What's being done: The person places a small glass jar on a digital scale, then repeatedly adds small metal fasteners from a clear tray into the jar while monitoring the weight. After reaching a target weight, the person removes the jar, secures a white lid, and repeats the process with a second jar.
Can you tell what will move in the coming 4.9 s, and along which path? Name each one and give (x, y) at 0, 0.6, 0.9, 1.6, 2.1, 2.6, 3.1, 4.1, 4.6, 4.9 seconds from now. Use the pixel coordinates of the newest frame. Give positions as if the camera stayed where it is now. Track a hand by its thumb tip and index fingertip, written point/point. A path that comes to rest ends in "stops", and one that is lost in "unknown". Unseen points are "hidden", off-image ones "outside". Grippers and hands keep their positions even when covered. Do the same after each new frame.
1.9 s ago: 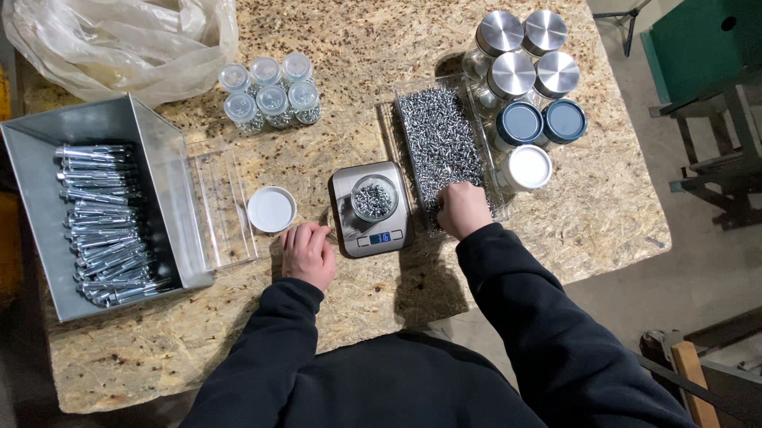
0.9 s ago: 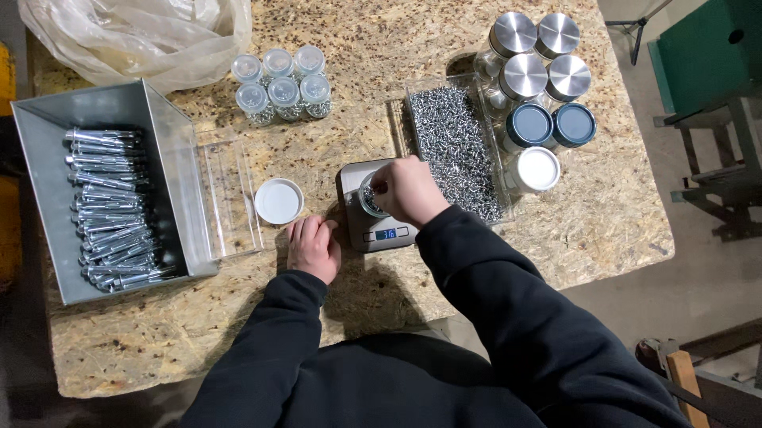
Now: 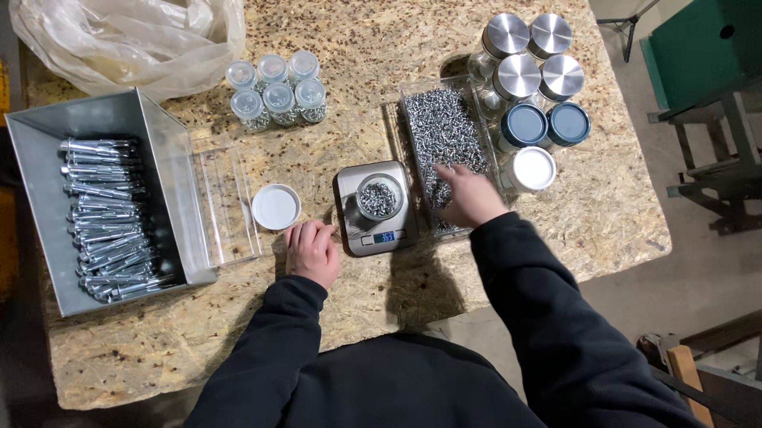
pinch of small metal fasteners: hidden hidden hidden (442, 201) (458, 184) (386, 188) (367, 199) hidden hidden hidden
left hand: (327, 242)/(332, 232) (327, 242)/(333, 233) (327, 242)/(332, 233) (328, 243)/(332, 232) (328, 242)/(332, 232) (329, 247)/(332, 236) (327, 247)/(330, 233) (333, 201)/(333, 199) (378, 194)/(374, 191) (344, 204)/(344, 193)
right hand: (437, 215)/(434, 168) (443, 216)/(428, 186) (445, 215)/(432, 196) (446, 206)/(442, 200) (455, 188)/(455, 180) (385, 196)/(380, 189) (372, 204)/(370, 199) (454, 213)/(450, 198) (454, 206)/(448, 199) (445, 225)/(430, 201)

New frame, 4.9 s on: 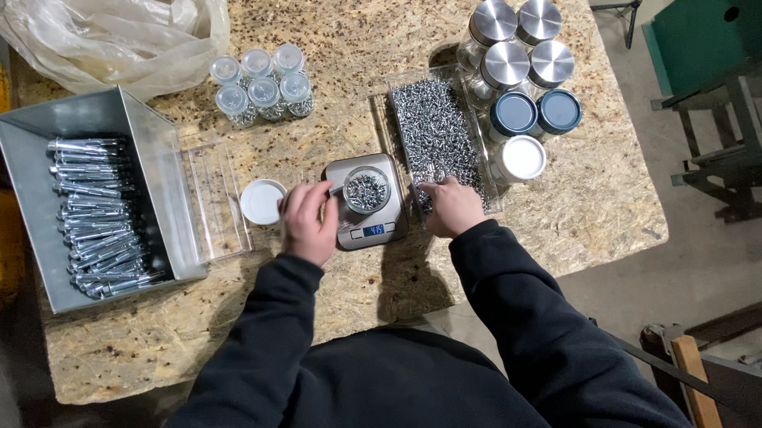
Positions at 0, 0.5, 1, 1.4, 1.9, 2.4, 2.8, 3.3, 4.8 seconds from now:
pinch of small metal fasteners: hidden hidden (435, 195) (445, 172) (388, 175) (359, 191) hidden hidden hidden
left hand: (332, 197)/(333, 187) (325, 230)/(324, 218) stops
right hand: (437, 217)/(422, 193) (437, 211)/(428, 196) (441, 202)/(437, 197) (445, 178)/(445, 171) (391, 183)/(384, 173) (366, 197)/(359, 195) (384, 163)/(361, 153) (392, 175)/(389, 178) (443, 186)/(438, 162)

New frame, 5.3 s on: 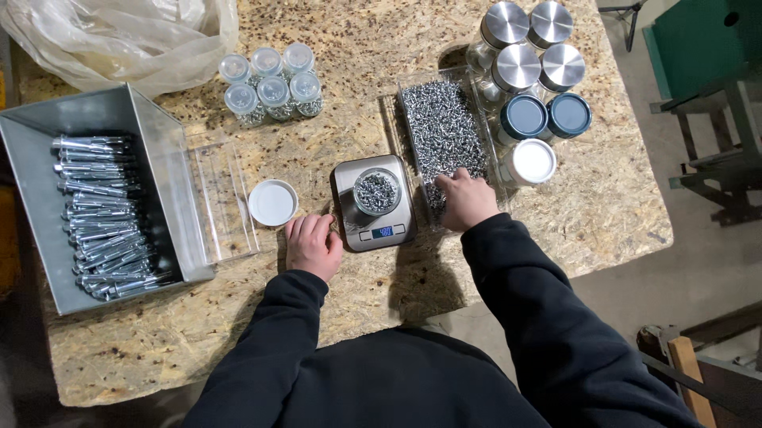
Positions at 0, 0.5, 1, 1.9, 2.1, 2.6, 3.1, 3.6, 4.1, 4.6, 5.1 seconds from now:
pinch of small metal fasteners: hidden (444, 196) (456, 177) (370, 190) hidden hidden hidden hidden hidden hidden hidden
pinch of small metal fasteners: hidden hidden hidden hidden hidden hidden (434, 191) (454, 175) (421, 164) (371, 189) hidden
right hand: (451, 216)/(440, 188) (448, 203)/(445, 196) (455, 183)/(454, 173) (373, 195)/(363, 190) (377, 192)/(365, 183) (437, 201)/(435, 161) (446, 197)/(438, 190) (452, 180)/(451, 172) (416, 172)/(414, 154) (374, 197)/(363, 190) (393, 181)/(382, 175)

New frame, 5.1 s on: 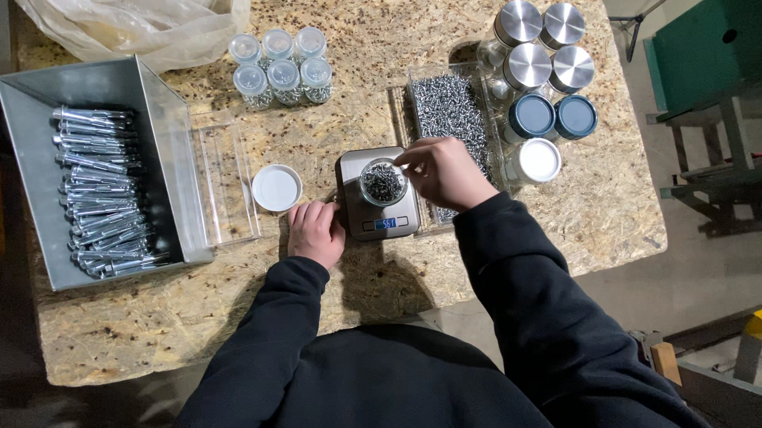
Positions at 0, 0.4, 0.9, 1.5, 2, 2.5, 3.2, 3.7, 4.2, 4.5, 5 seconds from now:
pinch of small metal fasteners: hidden hidden (447, 192) (470, 165) (384, 175) (384, 172) (393, 166) (469, 177) (467, 177) hidden hidden
right hand: (406, 172)/(396, 166) (454, 197)/(453, 165) (455, 202)/(450, 192) (469, 171)/(467, 162) (384, 183)/(379, 174) (384, 178)/(380, 169) (393, 171)/(388, 163) (462, 181)/(460, 174) (464, 180)/(460, 175) (457, 183)/(447, 162) (393, 183)/(387, 176)

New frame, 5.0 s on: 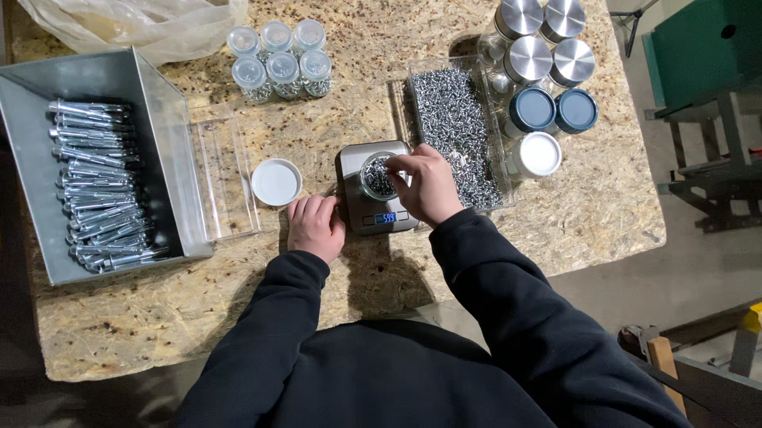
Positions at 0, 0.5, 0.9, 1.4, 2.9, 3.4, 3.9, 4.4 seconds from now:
small glass jar of fasteners: (381, 177) (381, 177) (381, 177) (381, 177) (387, 177) (399, 180) (393, 173) (383, 184)
white jar lid: (276, 182) (276, 182) (276, 182) (276, 182) (297, 180) (288, 180) (291, 175) (306, 165)
left hand: (333, 219)/(334, 204) (333, 219)/(334, 204) (334, 219)/(335, 205) (333, 219)/(335, 204) (311, 195)/(292, 155) (309, 186)/(269, 156) (299, 183)/(269, 150) (311, 199)/(287, 110)
right hand: (394, 176)/(388, 169) (401, 171)/(394, 164) (445, 180)/(435, 162) (449, 184)/(440, 166) (381, 213)/(420, 152) (379, 203)/(412, 152) (375, 204)/(407, 147) (367, 219)/(392, 153)

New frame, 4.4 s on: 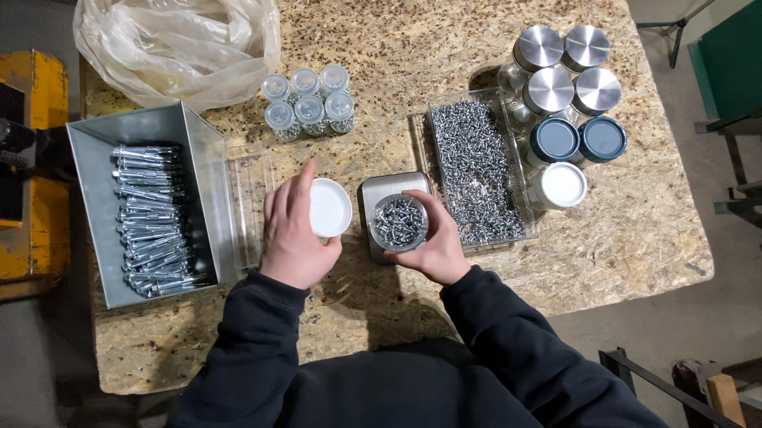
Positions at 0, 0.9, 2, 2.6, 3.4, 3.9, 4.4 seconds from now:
small glass jar of fasteners: (399, 224) (393, 235) (399, 258) (396, 275) (364, 280) (338, 280) (306, 170)
white jar lid: (325, 208) (378, 224) (387, 253) (386, 273) (350, 280) (326, 279) (303, 160)
left hand: (330, 238)/(307, 160) (397, 247)/(376, 193) (398, 290)/(392, 219) (400, 312)/(395, 235) (389, 307)/(351, 241) (348, 301)/(325, 247) (323, 184)/(288, 145)
right hand: (384, 256)/(408, 192) (366, 253)/(396, 198) (372, 284)/(400, 219) (371, 308)/(394, 234) (343, 296)/(375, 249) (322, 293)/(354, 243) (365, 227)/(376, 183)

